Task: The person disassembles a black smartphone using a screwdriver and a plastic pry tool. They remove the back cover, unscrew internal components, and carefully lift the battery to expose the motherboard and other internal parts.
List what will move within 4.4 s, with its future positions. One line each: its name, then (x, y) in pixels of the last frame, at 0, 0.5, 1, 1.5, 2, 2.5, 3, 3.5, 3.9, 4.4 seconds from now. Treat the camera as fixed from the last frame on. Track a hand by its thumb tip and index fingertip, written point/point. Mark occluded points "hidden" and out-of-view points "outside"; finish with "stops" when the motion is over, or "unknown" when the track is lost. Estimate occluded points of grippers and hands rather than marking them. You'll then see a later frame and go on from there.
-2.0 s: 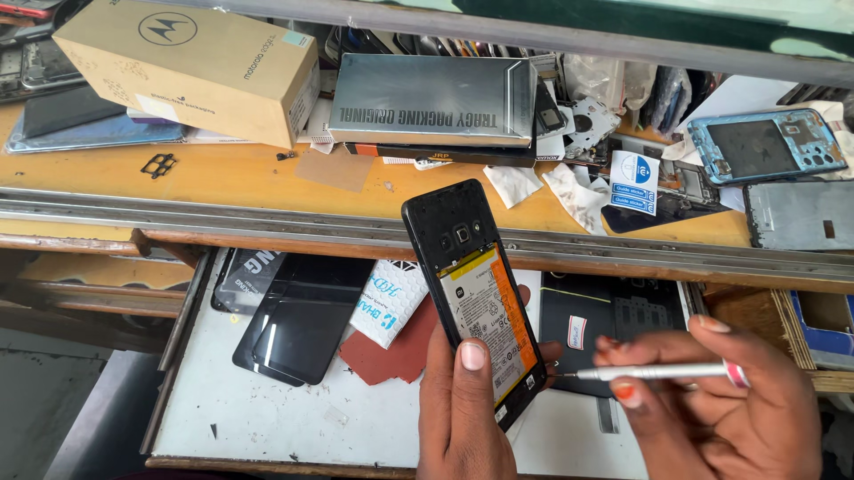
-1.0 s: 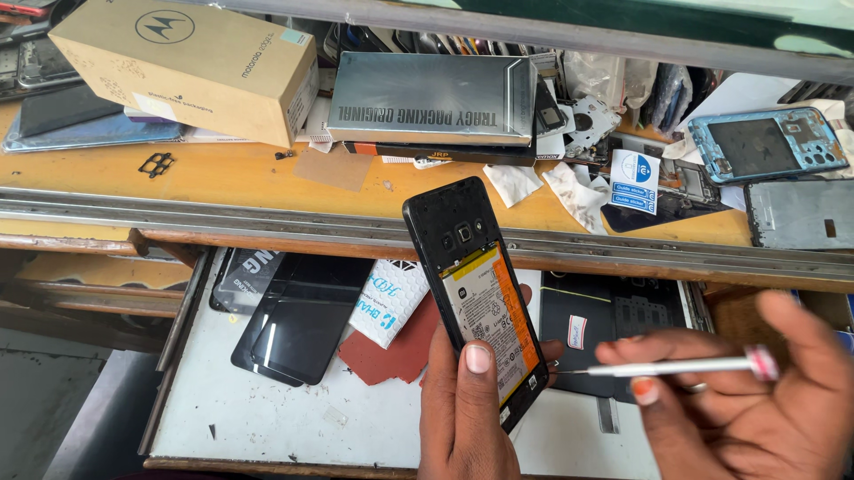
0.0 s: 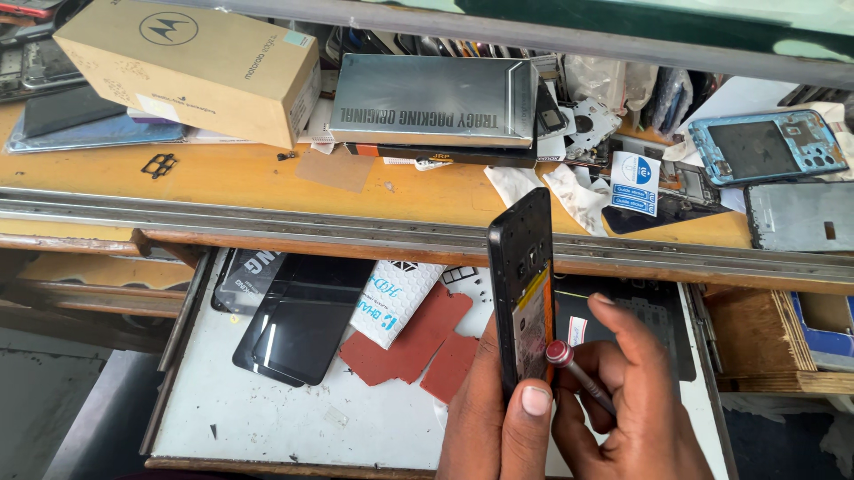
black smartphone: (524, 300) (540, 308) (597, 344) (636, 331) (645, 341) (667, 354) (642, 343) (631, 337) (625, 332) (616, 334)
silver screwdriver with pink cap: (584, 380) (738, 353) outside outside (853, 423) (843, 439) (815, 425) outside outside outside
left hand: (532, 373)/(517, 294) (546, 364)/(527, 304) (605, 400)/(578, 329) (644, 373)/(616, 310) (660, 384)/(633, 323) (677, 397)/(646, 331) (640, 375)/(622, 315) (630, 368)/(616, 313) (691, 413)/(621, 313) (675, 418)/(610, 315)
right hand: (560, 405)/(611, 305) (718, 372)/(769, 303) outside outside (839, 423)/outside outside/(779, 409) outside/(789, 398) (807, 425)/outside (833, 423)/outside (834, 427)/outside

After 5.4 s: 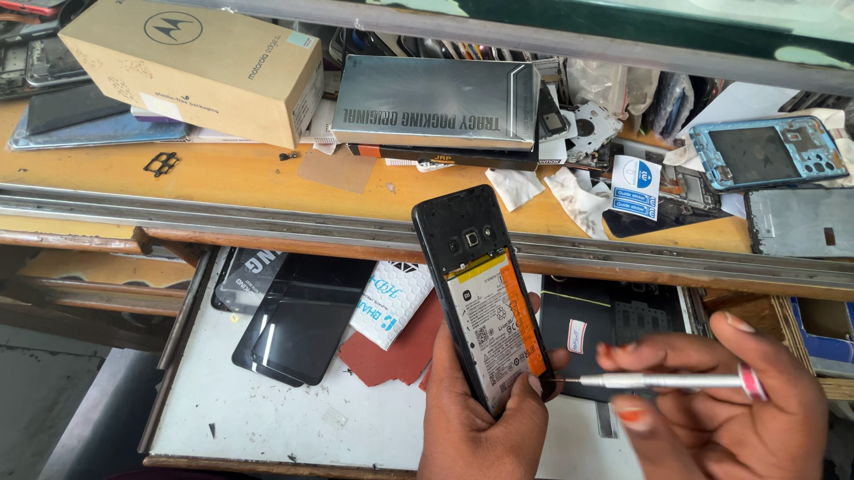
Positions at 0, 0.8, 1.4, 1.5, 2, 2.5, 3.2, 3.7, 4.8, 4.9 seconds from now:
black smartphone: (482, 301) (484, 296) (490, 296) (494, 295) (505, 298) (472, 291) (420, 293) (397, 289) (437, 289) (459, 292)
silver screwdriver with pink cap: hidden (619, 376) (585, 386) (577, 384) (539, 347) (643, 335) (673, 329) hidden (358, 425) (358, 425)
small flat grey pry blade: (604, 420) (604, 420) (604, 420) (604, 420) (604, 420) (604, 420) (604, 420) hidden (562, 443) (558, 443)
left hand: (521, 378)/(481, 282) (528, 382)/(489, 282) (520, 390)/(497, 286) (520, 389)/(496, 287) (519, 402)/(492, 283) (505, 373)/(469, 276) (446, 343)/(428, 271) (432, 338)/(407, 263) (389, 321)/(445, 256) (412, 312)/(472, 263)
right hand: (637, 385)/(725, 309) (604, 395)/(670, 305) (560, 397)/(641, 306) (558, 400)/(637, 303) (543, 383)/(612, 282) (644, 372)/(704, 284) (697, 360)/(722, 283) (561, 388)/(552, 345) (558, 463)/(580, 445) (553, 462)/(573, 444)

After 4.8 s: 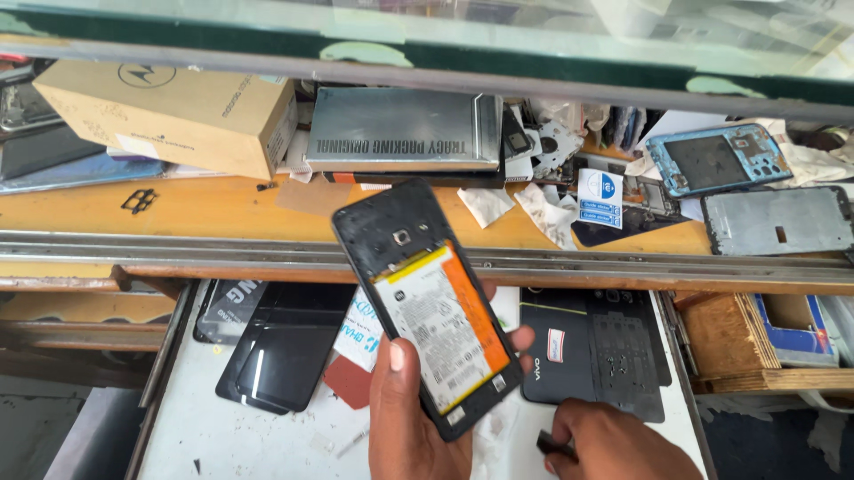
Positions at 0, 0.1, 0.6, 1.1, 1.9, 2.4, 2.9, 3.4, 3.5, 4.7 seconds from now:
black smartphone: (427, 311) (447, 312) (452, 316) (491, 327) (521, 374) (435, 358) (427, 356) (427, 357) (427, 358) (459, 354)
small flat grey pry blade: (552, 445) (550, 446) hidden hidden hidden (565, 408) (538, 412) (532, 412) (529, 413) (556, 442)
left hand: (387, 342)/(433, 279) (406, 333)/(457, 284) (456, 334)/(446, 288) (497, 362)/(482, 306) (489, 357)/(488, 309) (404, 325)/(410, 310) (438, 342)/(397, 309) (436, 340)/(398, 314) (438, 339)/(398, 318) (493, 335)/(449, 287)
right hand: (550, 465)/(569, 446) (545, 465)/(563, 446) (558, 419)/(573, 407) (594, 375)/(580, 370) (562, 418)/(572, 414) (576, 419)/(591, 386) (547, 428)/(550, 413) (548, 428)/(550, 414) (548, 428)/(552, 414) (573, 439)/(579, 431)

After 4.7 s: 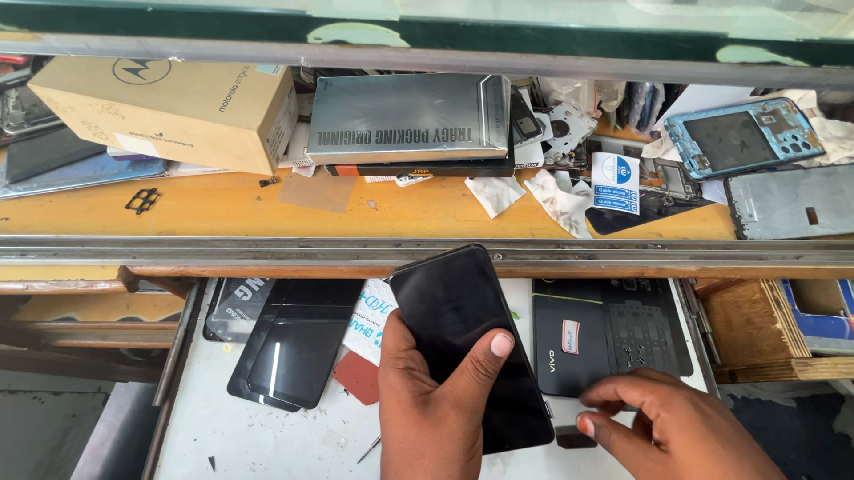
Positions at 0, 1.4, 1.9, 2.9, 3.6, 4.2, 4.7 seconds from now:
black smartphone: (472, 349) (474, 360) (458, 353) (455, 352) (587, 396) (454, 368) (457, 361)
small flat grey pry blade: (574, 436) (578, 436) hidden hidden hidden (577, 439) (557, 421)
left hand: (508, 330)/(461, 281) (469, 313)/(457, 296) (431, 298)/(433, 281) (444, 309)/(435, 285) (606, 392)/(599, 336) (382, 296)/(433, 307) (418, 297)/(432, 293)
right hand: (590, 430)/(596, 422) (685, 348)/(678, 323) (559, 426)/(555, 371) (548, 420)/(572, 338) (596, 368)/(627, 302) (588, 456)/(600, 444) (582, 444)/(593, 414)

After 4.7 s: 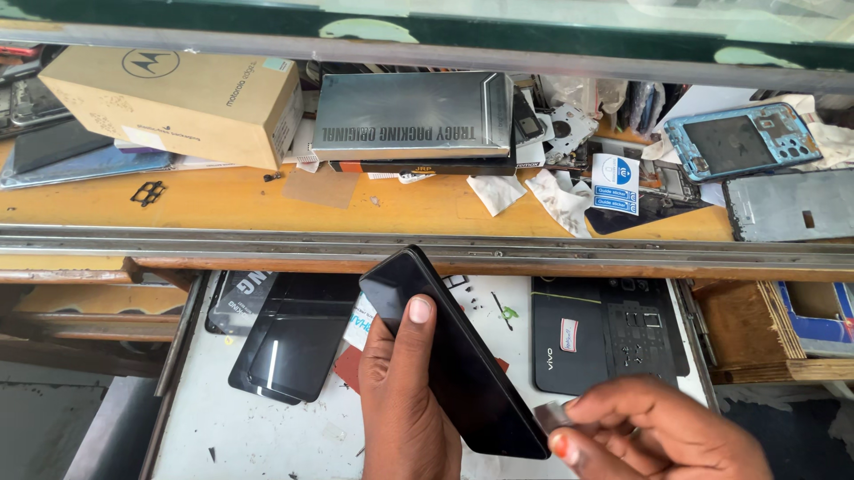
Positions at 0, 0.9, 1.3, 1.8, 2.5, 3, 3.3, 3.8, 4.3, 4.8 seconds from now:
black smartphone: (454, 355) (446, 348) (441, 351) (462, 358) (463, 373) (483, 385) (488, 391) (501, 392) (549, 412) (545, 412)
small flat grey pry blade: (552, 417) (545, 408) (542, 405) (566, 395) (542, 411) (555, 410) (563, 393) (615, 412) (649, 416) (638, 431)
left hand: (417, 291)/(431, 287) (427, 302)/(428, 287) (425, 314)/(426, 292) (426, 308)/(434, 295) (416, 308)/(435, 302) (483, 349)/(477, 328) (493, 352)/(489, 334) (525, 366)/(511, 333) (568, 422)/(553, 392) (579, 445)/(538, 408)
right hand: (577, 440)/(588, 411) (564, 425)/(575, 412) (539, 392)/(543, 396) (575, 418)/(586, 372) (570, 425)/(582, 400) (535, 436)/(545, 413) (574, 414)/(577, 402) (632, 459)/(640, 417) (688, 453)/(673, 402) (663, 414)/(643, 419)

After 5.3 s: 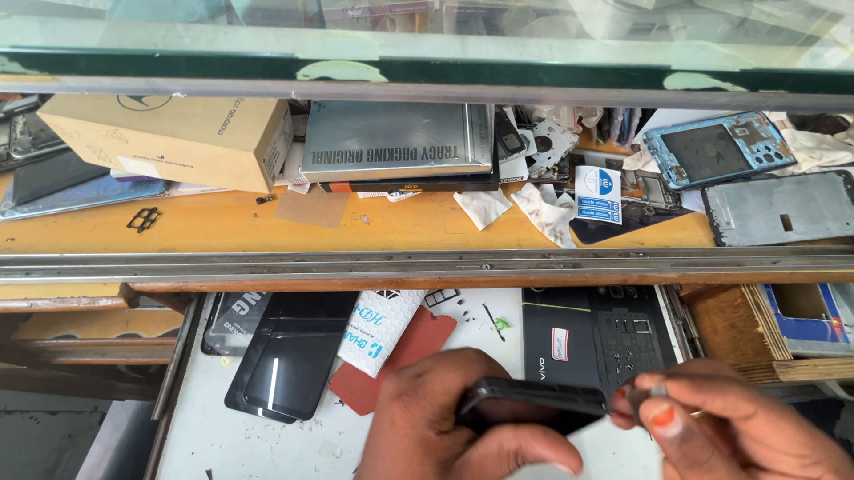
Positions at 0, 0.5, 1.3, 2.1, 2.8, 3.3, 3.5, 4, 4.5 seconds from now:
black smartphone: (534, 407) (538, 401) (487, 378) (462, 382) (472, 385) (470, 384) (473, 389) stops
small flat grey pry blade: (646, 396) (576, 436) (576, 436) (576, 436) hidden hidden hidden hidden hidden
left hand: (564, 456)/(508, 419) (554, 443)/(497, 409) (434, 320)/(403, 296) (433, 319)/(381, 317) (464, 326)/(383, 310) (453, 323)/(381, 315) (451, 321)/(383, 323) (458, 325)/(384, 325) (459, 325)/(385, 320)
right hand: (663, 414)/(652, 385) (590, 425)/(588, 358) (545, 475)/(560, 432) (601, 403)/(575, 397) (601, 442)/(590, 409) (591, 424)/(581, 392) (592, 432)/(580, 394) (592, 438)/(569, 399) (592, 423)/(571, 399)

